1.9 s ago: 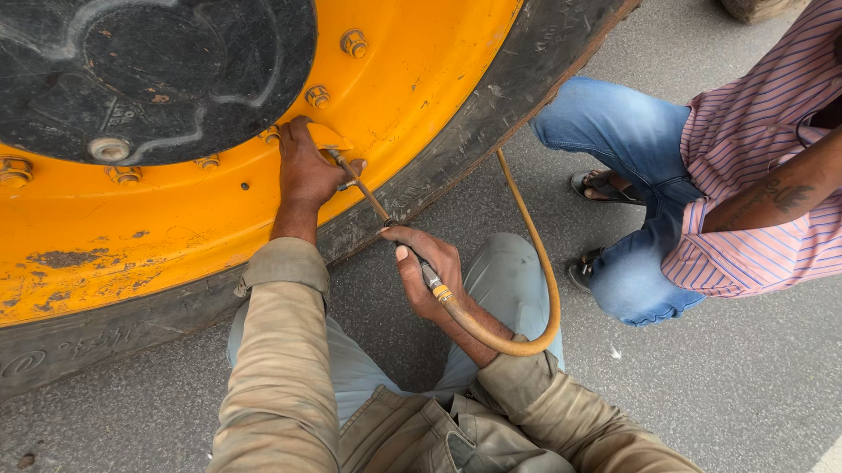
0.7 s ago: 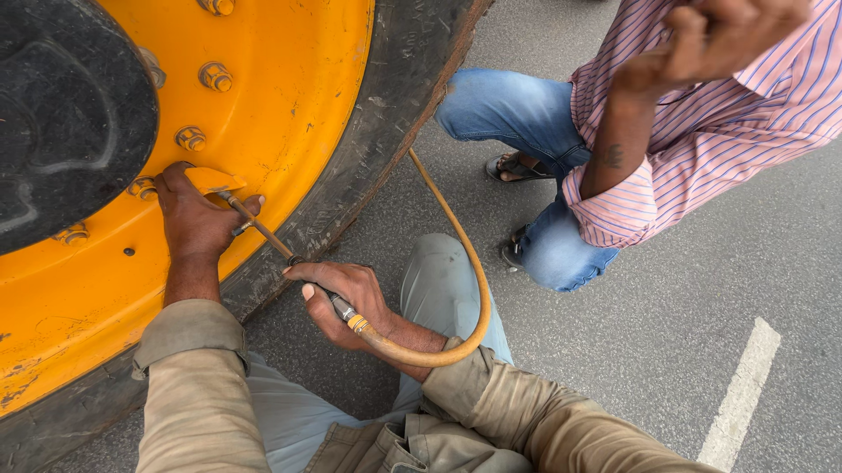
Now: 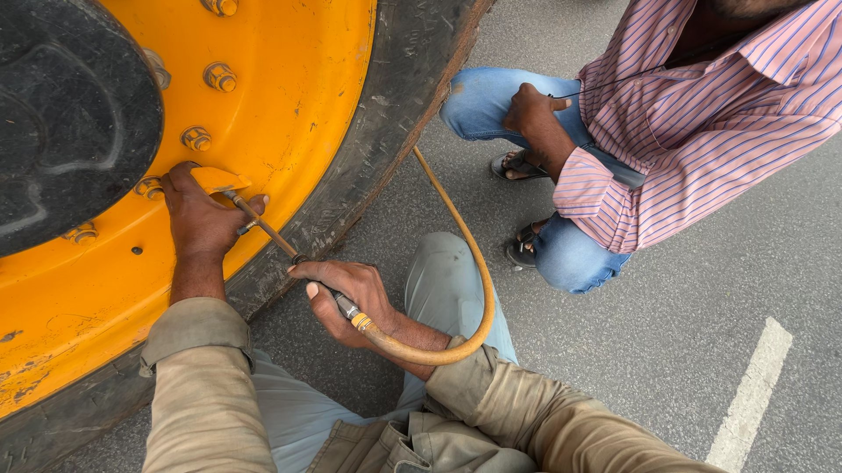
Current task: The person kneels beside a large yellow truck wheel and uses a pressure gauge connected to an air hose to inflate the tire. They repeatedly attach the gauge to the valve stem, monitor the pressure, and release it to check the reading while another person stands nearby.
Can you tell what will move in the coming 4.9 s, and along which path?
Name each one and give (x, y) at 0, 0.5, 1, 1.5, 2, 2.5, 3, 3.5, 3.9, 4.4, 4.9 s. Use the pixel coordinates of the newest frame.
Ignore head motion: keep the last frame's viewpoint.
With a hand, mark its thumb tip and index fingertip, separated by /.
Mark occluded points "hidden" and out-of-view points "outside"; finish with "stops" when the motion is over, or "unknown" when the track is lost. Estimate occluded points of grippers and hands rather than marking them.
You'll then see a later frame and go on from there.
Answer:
tire inflator wand with yellow air hose: (325, 286) (339, 277) (337, 280) (338, 278) (329, 273) (317, 282) (317, 285) (315, 290) (330, 289) (334, 286) (335, 285)
right hand: (313, 287)/(296, 271) (316, 280)/(301, 264) (310, 282)/(295, 265) (314, 281)/(298, 264) (303, 278)/(286, 250) (301, 286)/(285, 258) (310, 286)/(297, 259) (305, 295)/(289, 268) stops

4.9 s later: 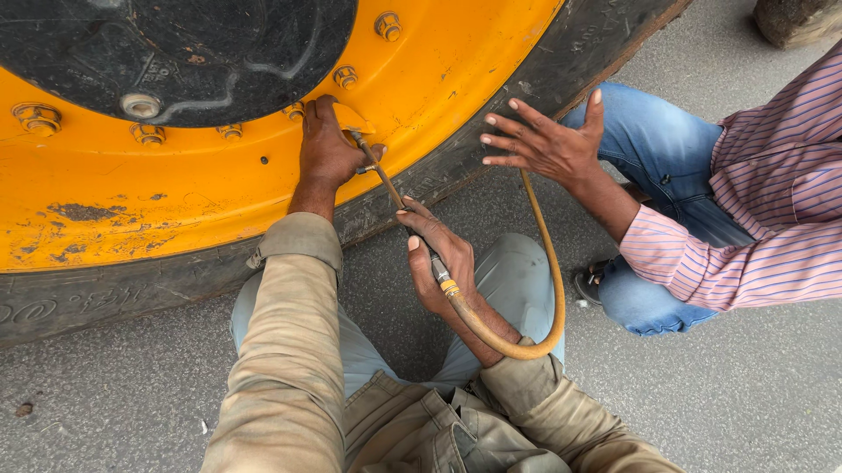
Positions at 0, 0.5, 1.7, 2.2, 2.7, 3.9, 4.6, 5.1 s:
tire inflator wand with yellow air hose: (425, 246) (424, 244) (428, 242) (422, 245) (427, 247) (399, 256) stops

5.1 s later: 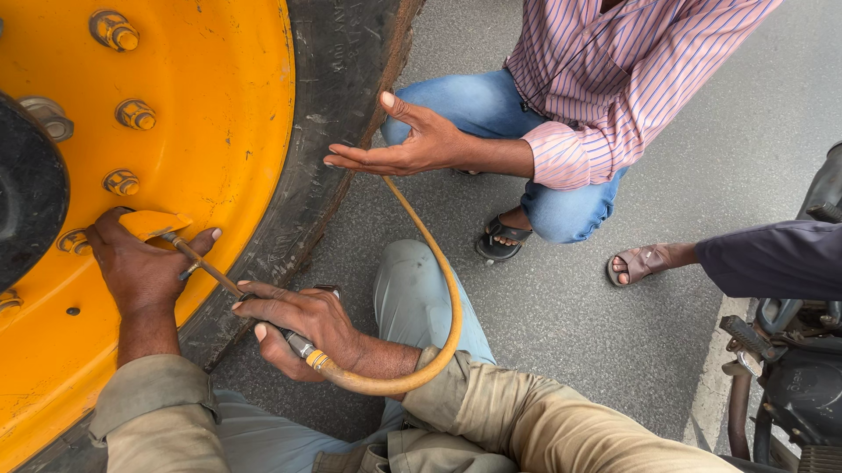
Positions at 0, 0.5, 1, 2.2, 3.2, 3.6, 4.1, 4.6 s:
tire inflator wand with yellow air hose: (276, 330) (280, 329) (308, 303) (291, 279) (280, 361) (293, 360) stops
round dial pressure gauge: (325, 292) (326, 294) hidden hidden (296, 419) (227, 305) (200, 298) (187, 300)
left hand: (214, 238)/(122, 218) (216, 238)/(124, 212) (222, 232)/(131, 207) (228, 227)/(137, 206) (141, 339)/(133, 361) (163, 342)/(155, 358) (162, 346)/(154, 360) (156, 344)/(148, 360)
right hand: (259, 330)/(244, 311) (265, 334)/(247, 313) (277, 310)/(256, 295) (248, 291)/(235, 275) (238, 412)/(230, 404) (199, 243)/(191, 259) (185, 230)/(177, 245) (183, 227)/(171, 240)

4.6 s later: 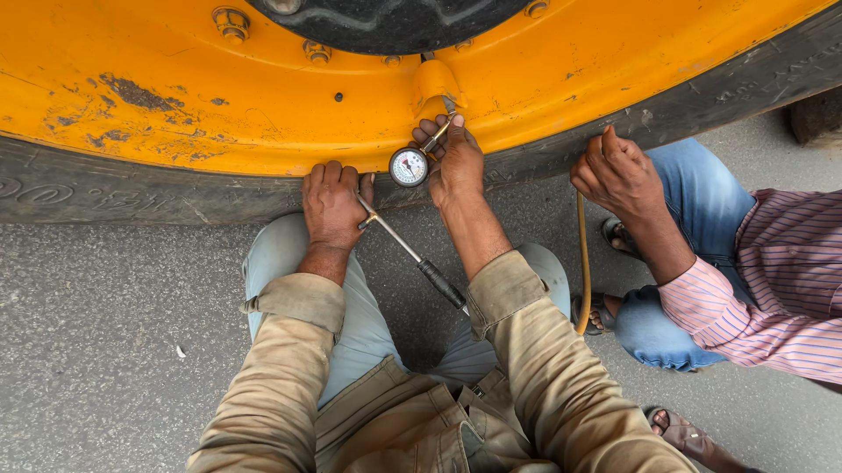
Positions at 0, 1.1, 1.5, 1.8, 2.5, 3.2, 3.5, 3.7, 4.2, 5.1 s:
tire inflator wand with yellow air hose: (439, 281) (444, 275) (444, 273) (466, 252) (525, 231) (507, 228) (509, 224) (513, 223) (511, 218) (517, 214)
round dial pressure gauge: (409, 167) (406, 161) (434, 194) (442, 354) (545, 255) (535, 252) (538, 247) (544, 245) (540, 240) (546, 235)
left hand: (369, 177)/(354, 183) (370, 174)/(356, 183) (374, 172)/(357, 182) (399, 139)/(379, 148) (446, 158)/(415, 66) (457, 139)/(430, 57) (464, 140)/(433, 64) stops
right hand: (463, 118)/(441, 117) (463, 118)/(442, 115) (459, 120)/(439, 130) (437, 335)/(436, 330) (516, 232)/(526, 222) (508, 225)/(518, 219) (513, 222)/(520, 217) (515, 217)/(523, 216) (512, 212)/(522, 210) (518, 207)/(526, 204)

